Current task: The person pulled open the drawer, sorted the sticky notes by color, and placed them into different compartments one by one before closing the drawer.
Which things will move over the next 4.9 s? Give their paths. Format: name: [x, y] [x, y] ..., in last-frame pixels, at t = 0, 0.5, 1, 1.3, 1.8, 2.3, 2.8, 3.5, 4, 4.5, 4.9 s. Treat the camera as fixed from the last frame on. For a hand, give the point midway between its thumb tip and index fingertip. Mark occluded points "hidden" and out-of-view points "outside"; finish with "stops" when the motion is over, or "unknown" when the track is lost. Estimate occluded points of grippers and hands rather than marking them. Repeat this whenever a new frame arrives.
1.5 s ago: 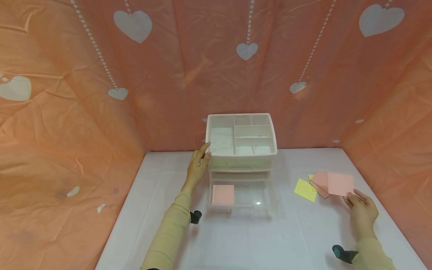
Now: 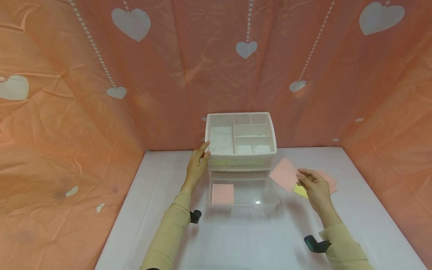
pink sticky note pad: [285, 175] [263, 180] [247, 188] [245, 190] [244, 193] stops
right hand: [295, 173] [271, 172] [253, 177] [251, 179] [249, 183] [248, 185] [247, 183] [258, 174] [284, 165] [315, 167] [325, 181]

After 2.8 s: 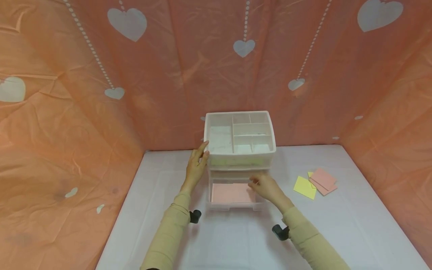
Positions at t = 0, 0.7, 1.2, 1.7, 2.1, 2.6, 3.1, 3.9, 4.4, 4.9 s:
right hand: [247, 182] [258, 173] [283, 164] [315, 166] [325, 179] [323, 182] [326, 184] [322, 188] [328, 191] [329, 192]

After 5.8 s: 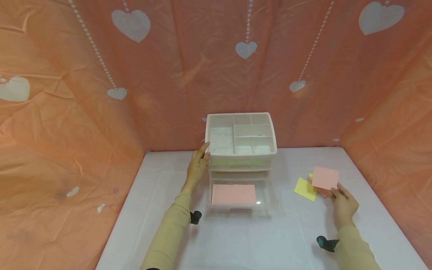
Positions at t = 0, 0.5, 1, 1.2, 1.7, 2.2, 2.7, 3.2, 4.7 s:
pink sticky note pad: [325, 178] [324, 178] [320, 174] [317, 173] [308, 173] [290, 175] [268, 178] [259, 188] [258, 194]
right hand: [334, 186] [334, 182] [328, 178] [326, 177] [320, 178] [302, 176] [280, 175] [269, 181] [265, 181]

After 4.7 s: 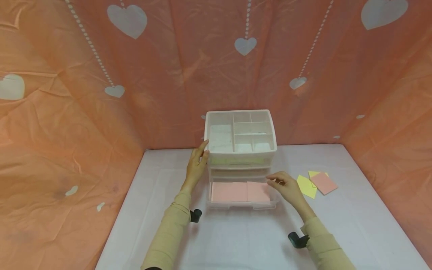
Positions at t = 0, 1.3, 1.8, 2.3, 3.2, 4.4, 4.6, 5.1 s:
pink sticky note pad: [324, 183] hidden [321, 182] [323, 183] [321, 184] [321, 176] [320, 174] [317, 169]
right hand: [265, 180] [308, 173] [323, 177] [331, 187] [328, 190] [331, 181] [330, 179] [326, 171]

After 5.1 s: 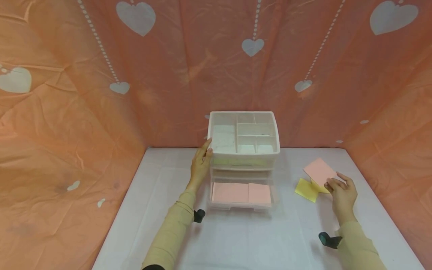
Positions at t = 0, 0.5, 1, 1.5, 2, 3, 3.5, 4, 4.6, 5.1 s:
pink sticky note pad: [321, 173] [315, 171] [298, 172] [275, 179] [264, 179] [258, 190] stops
right hand: [329, 175] [323, 171] [307, 172] [283, 177] [273, 177] [265, 184] [267, 182] [259, 188] [247, 213] [241, 212]

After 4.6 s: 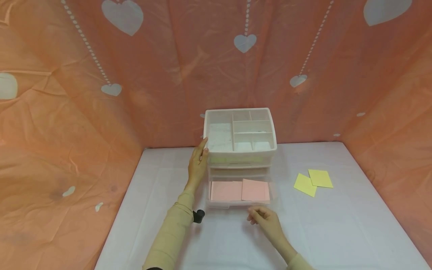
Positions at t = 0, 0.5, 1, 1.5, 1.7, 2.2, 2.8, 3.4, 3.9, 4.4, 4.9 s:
clear plastic drawer: [240, 193] [240, 193] [239, 192] [238, 184] [239, 181] [239, 174] stops
right hand: [246, 211] [240, 211] [240, 206] [239, 198] [239, 192] [237, 182] [236, 176] [236, 183] [237, 185] [238, 186] [238, 191]

